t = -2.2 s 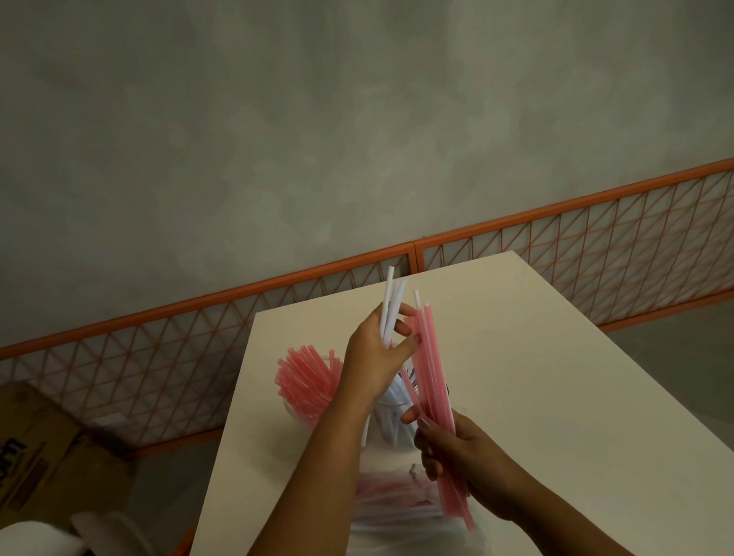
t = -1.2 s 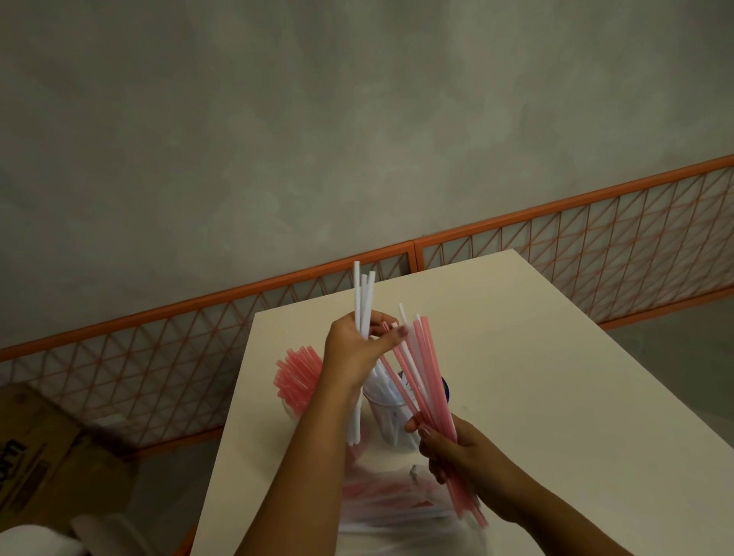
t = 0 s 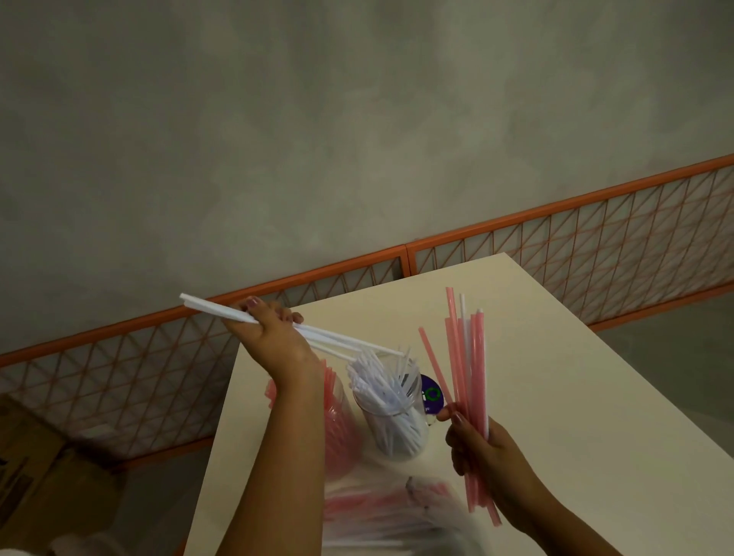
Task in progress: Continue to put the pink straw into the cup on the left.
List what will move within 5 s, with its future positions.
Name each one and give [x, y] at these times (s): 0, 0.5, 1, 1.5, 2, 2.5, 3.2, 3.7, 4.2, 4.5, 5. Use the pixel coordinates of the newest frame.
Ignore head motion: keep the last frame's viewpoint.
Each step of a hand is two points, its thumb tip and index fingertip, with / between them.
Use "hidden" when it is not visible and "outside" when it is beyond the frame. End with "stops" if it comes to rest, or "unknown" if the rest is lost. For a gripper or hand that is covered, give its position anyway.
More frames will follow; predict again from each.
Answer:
bunch of white straws: [287, 328] [294, 324] [297, 336] [350, 338] [377, 379] hidden hidden hidden hidden hidden hidden
bunch of pink straws: [470, 407] [473, 399] [469, 396] [468, 398] [457, 396] [454, 396] [445, 399] [440, 400] [390, 375] [390, 375] [339, 342]
left hand: [255, 298]/[257, 300] [264, 299]/[265, 300] [258, 310]/[265, 308] [336, 295]/[339, 289] [351, 309]/[325, 297] [393, 336]/[369, 318] [434, 347]/[443, 355] [380, 325]/[395, 326] [421, 341]/[418, 343] [401, 335]/[409, 343] [337, 303]/[348, 305]
right hand: [452, 415]/[433, 421] [452, 407]/[434, 410] [449, 403]/[431, 405] [447, 404]/[430, 407] [437, 410]/[419, 405] [432, 410]/[412, 404] [427, 408]/[408, 414] [424, 418]/[400, 429] [427, 414]/[406, 430] [425, 418]/[405, 435] [426, 417]/[414, 418]

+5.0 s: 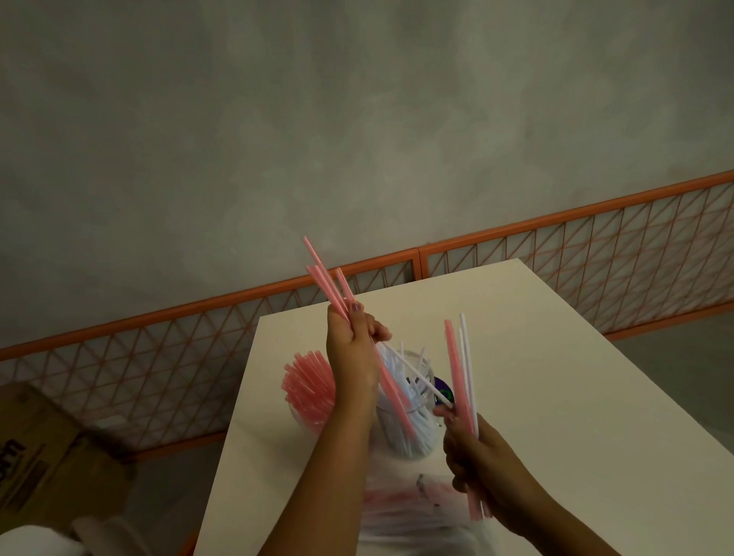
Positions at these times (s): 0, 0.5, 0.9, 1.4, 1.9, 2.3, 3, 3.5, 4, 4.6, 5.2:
bunch of pink straws: [358, 338] [422, 375] [407, 372] [378, 357] [424, 359] [364, 346] [298, 321] [284, 328] [307, 370] [310, 389] hidden
bunch of white straws: [470, 410] [463, 397] [456, 404] [457, 405] [446, 412] [428, 402] [400, 392] [414, 376] [423, 350] [404, 350] [428, 286]
left hand: [356, 301]/[367, 303] [455, 342]/[446, 344] [421, 327]/[422, 336] [387, 312]/[395, 320] [440, 343]/[429, 346] [386, 311]/[383, 326] [305, 295]/[316, 299] [286, 307]/[287, 302] [301, 323]/[282, 315] [302, 331]/[261, 305] [324, 359]/[319, 343]
right hand: [441, 415]/[428, 416] [453, 393]/[433, 423] [444, 400]/[422, 424] [444, 405]/[430, 418] [429, 399]/[424, 408] [416, 414]/[408, 423] [394, 410]/[393, 431] [406, 397]/[392, 400] [414, 379]/[419, 361] [413, 366]/[415, 366] [415, 305]/[400, 294]

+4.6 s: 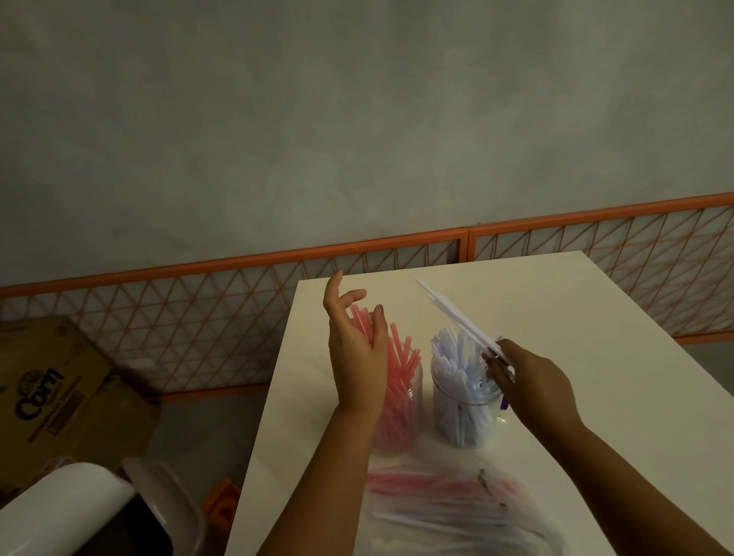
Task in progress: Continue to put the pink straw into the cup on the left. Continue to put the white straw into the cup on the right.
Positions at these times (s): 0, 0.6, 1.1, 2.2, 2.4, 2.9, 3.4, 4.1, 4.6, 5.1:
bunch of white straws: [479, 338] [537, 272] [496, 324] hidden hidden hidden hidden hidden hidden hidden
bunch of pink straws: [438, 485] [438, 485] [438, 485] [438, 485] [438, 485] [438, 485] [438, 485] [433, 522] [439, 544] outside
bunch of white straws: hidden hidden hidden hidden hidden hidden hidden [422, 540] [423, 544] outside
left hand: [380, 305]/[341, 271] [393, 337]/[383, 319] [475, 352]/[449, 350] [470, 358]/[441, 335] [462, 369]/[443, 328] [423, 528]/[428, 529] outside/[431, 552] outside/[355, 468] outside/[360, 481] outside/[354, 484]
right hand: [490, 357]/[490, 357] [513, 291]/[503, 277] [478, 308]/[474, 308] [471, 345]/[443, 302] [471, 359]/[453, 305] [433, 523]/[427, 523] outside/[419, 496] [431, 541]/[430, 528] outside/[427, 551] outside

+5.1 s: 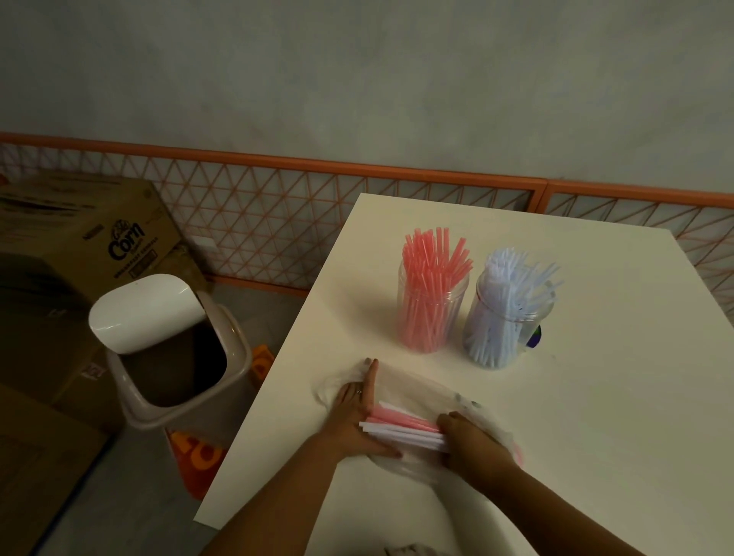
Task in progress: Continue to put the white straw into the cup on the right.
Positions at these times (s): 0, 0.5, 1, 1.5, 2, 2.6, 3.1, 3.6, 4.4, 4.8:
bunch of pink straws: [442, 433] [504, 372] [530, 349] [579, 362] [600, 354] [619, 356] [648, 357] [640, 353] [667, 356] [645, 352]
bunch of white straws: [424, 438] [488, 370] [494, 354] [519, 363] [534, 355] [523, 299] [510, 217] [531, 289] hidden hidden
bunch of white straws: hidden [518, 362] [540, 341] [573, 357] [589, 351] [597, 354] [625, 362] [616, 360] [639, 374] [620, 364]
left hand: [412, 452]/[379, 358] [410, 439]/[385, 365] [474, 329]/[478, 318] [542, 329]/[544, 326] [562, 319]/[559, 315] [540, 265]/[553, 269] [514, 190]/[523, 193] [548, 231]/[544, 231] [618, 281]/[608, 245] [622, 307]/[609, 289]
right hand: [434, 443]/[430, 432] [468, 372]/[468, 368] [483, 343]/[478, 327] [526, 353]/[502, 330] [541, 340]/[519, 329] [544, 362]/[530, 347] [568, 358]/[563, 342] [574, 339]/[556, 329] [611, 321]/[584, 319] [582, 319]/[565, 329]

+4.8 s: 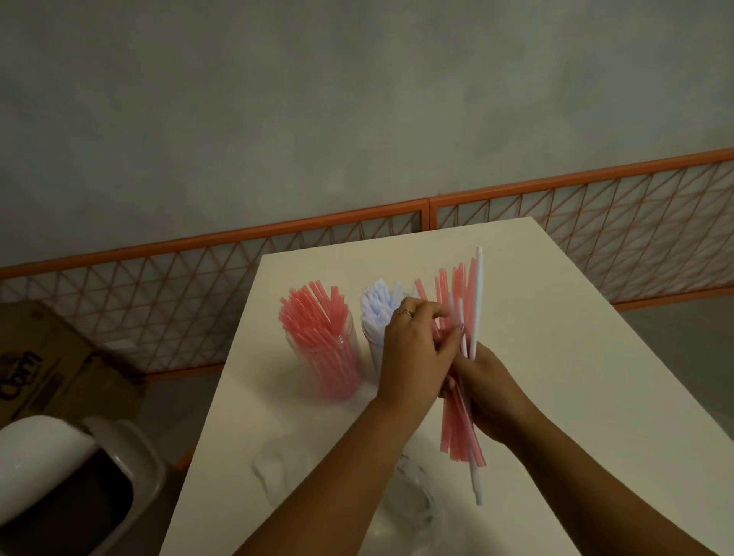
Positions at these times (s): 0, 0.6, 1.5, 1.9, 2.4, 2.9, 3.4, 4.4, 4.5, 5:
bunch of pink straws: [459, 365] [436, 366] [435, 372] [440, 377] [453, 369] [457, 363] [454, 366] [458, 359] [455, 358] [419, 338]
bunch of white straws: [471, 369] [442, 365] [436, 360] [421, 305] [370, 240] [377, 272] [367, 254] [395, 329] hidden hidden
left hand: [459, 317]/[449, 303] [450, 325]/[435, 331] [447, 326]/[434, 324] [420, 283]/[425, 296] [351, 204]/[366, 212] [373, 248]/[372, 252] [364, 237]/[368, 239] [394, 276]/[377, 252] [365, 282]/[354, 258] [357, 293]/[358, 290]
right hand: [433, 338]/[422, 352] [415, 337]/[400, 332] [426, 344]/[411, 342] [409, 357]/[417, 345] [434, 348]/[427, 343] [440, 338]/[438, 346] [440, 339]/[437, 346] [442, 339]/[434, 343] [436, 338]/[429, 342] [392, 321]/[382, 324]

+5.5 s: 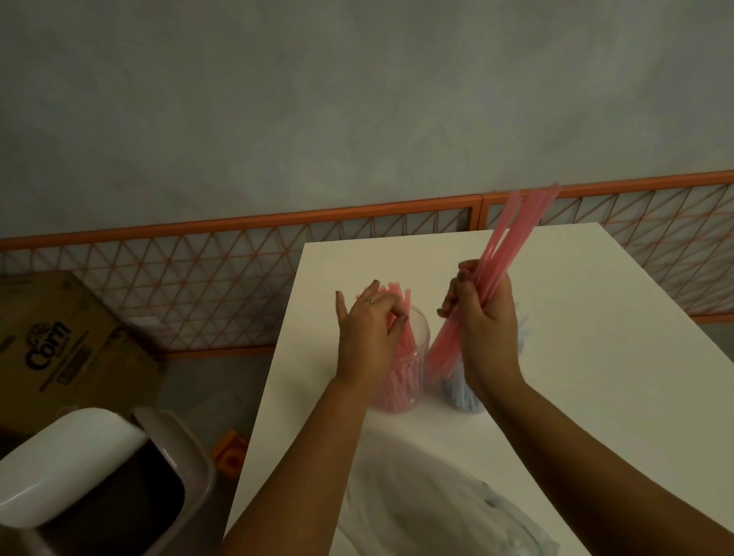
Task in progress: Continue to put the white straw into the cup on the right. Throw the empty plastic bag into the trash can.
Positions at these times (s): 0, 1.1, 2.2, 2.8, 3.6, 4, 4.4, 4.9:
clear plastic bag: [427, 504] [427, 504] [427, 504] [411, 501] [327, 466] [206, 484] [162, 486] [182, 492]
bunch of pink straws: [484, 284] [398, 341] [398, 341] [398, 341] [398, 341] [398, 341] hidden hidden
left hand: [405, 312]/[403, 311] [366, 301]/[367, 282] [361, 375]/[334, 334] [398, 525]/[389, 479] unknown
right hand: [463, 273]/[457, 268] [409, 294]/[391, 271] [384, 459]/[411, 370] [451, 536]/[419, 486] [313, 508]/[324, 454] [177, 530]/[171, 502] [117, 509]/[126, 489] [155, 494]/[156, 471]

